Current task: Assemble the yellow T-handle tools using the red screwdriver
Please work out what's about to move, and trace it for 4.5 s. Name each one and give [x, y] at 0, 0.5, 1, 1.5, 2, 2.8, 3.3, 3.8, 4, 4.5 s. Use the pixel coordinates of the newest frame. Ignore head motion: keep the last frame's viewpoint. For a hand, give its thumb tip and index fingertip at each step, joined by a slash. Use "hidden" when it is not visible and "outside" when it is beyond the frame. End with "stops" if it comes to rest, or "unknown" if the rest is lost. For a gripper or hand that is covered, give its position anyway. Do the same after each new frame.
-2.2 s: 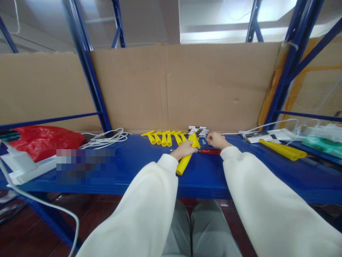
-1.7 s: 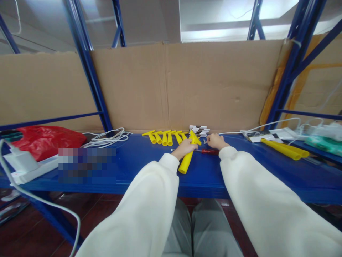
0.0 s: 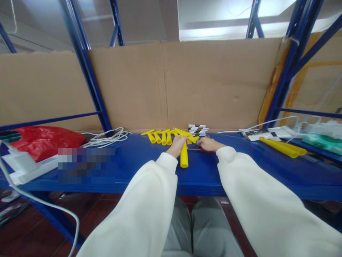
yellow T-handle tool: [184, 148] [184, 149] [184, 148] [175, 143] [163, 144] [163, 144] [164, 144] [164, 146] [164, 150] [164, 153]
left hand: [188, 139]/[188, 137] [188, 139]/[188, 137] [188, 139]/[189, 136] [175, 130]/[170, 126] [166, 130]/[158, 126] [164, 130]/[158, 124] [167, 131]/[161, 125] [167, 133]/[164, 127] [168, 138]/[167, 133] [172, 141]/[170, 137]
right hand: [201, 145]/[195, 147] [201, 144]/[195, 148] [205, 137]/[198, 138] [209, 140]/[201, 136] [204, 149]/[203, 147] [205, 153]/[207, 150] [204, 153]/[205, 151] [207, 150]/[206, 149] [208, 150]/[208, 148] [210, 149]/[209, 147]

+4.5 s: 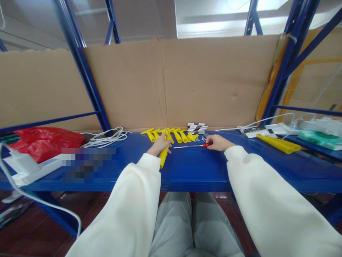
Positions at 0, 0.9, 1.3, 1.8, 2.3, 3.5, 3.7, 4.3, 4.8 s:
red screwdriver: [204, 146] [202, 138] [202, 139] [202, 139] [202, 138] stops
right hand: [208, 147]/[208, 145] [204, 140]/[203, 138] [203, 140]/[203, 139] [204, 141]/[203, 139] [204, 140]/[204, 139] [203, 139]/[201, 139] [205, 138]/[203, 139] stops

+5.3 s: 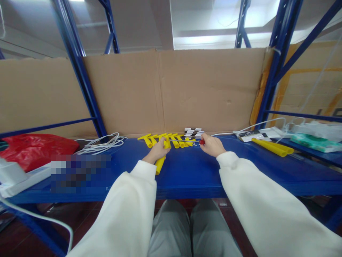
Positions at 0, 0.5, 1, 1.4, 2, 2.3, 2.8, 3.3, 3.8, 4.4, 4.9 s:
right hand: [202, 143]/[201, 140] [202, 146]/[201, 144] [202, 148]/[201, 145] [201, 146]/[201, 147] [201, 147]/[201, 147] [202, 148]/[201, 146] [202, 149]/[201, 148] stops

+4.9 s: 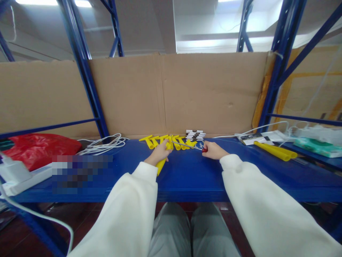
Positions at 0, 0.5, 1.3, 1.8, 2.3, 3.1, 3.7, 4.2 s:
yellow T-handle tool: [163, 159] [163, 159] [163, 159] [163, 160] [163, 159] [163, 159] [164, 156] [170, 155]
left hand: [171, 150]/[170, 142] [171, 151]/[169, 141] [171, 151]/[169, 141] [171, 151]/[169, 140] [171, 151]/[170, 142] [171, 151]/[169, 141] [172, 147]/[171, 138] [179, 150]/[181, 140]
right hand: [204, 154]/[204, 151] [203, 152]/[203, 153] [205, 153]/[203, 150] [204, 153]/[203, 151] [205, 153]/[203, 151] [207, 154]/[205, 152] [202, 156]/[200, 154] [195, 153]/[194, 150]

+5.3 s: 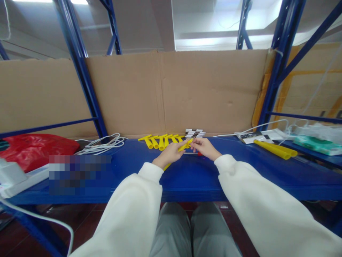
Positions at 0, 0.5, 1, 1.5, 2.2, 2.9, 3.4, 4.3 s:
yellow T-handle tool: [176, 153] [173, 152] [172, 152] [174, 154] [192, 145] [174, 136] [170, 149] [172, 149]
left hand: [184, 151]/[189, 140] [180, 146]/[181, 136] [180, 146]/[181, 136] [185, 145]/[182, 136] [197, 139]/[203, 138] [180, 136]/[186, 126] [177, 147]/[185, 142] [179, 149]/[185, 144]
right hand: [187, 143]/[192, 146] [201, 140]/[200, 144] [204, 143]/[202, 146] [203, 141]/[202, 143] [203, 138]/[200, 136] [200, 148]/[198, 149] [199, 150]/[195, 150] [193, 146]/[195, 147]

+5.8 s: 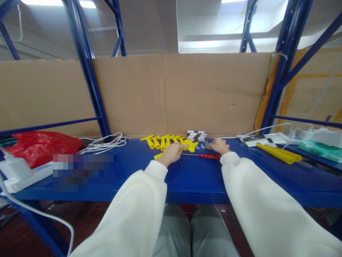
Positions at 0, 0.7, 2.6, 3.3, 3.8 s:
yellow T-handle tool: [173, 151] [178, 150] [175, 149] [188, 142] [148, 143]
left hand: [181, 150]/[187, 144] [185, 152]/[191, 146] [178, 149]/[183, 142] [182, 147]/[184, 138] [152, 145]/[146, 142]

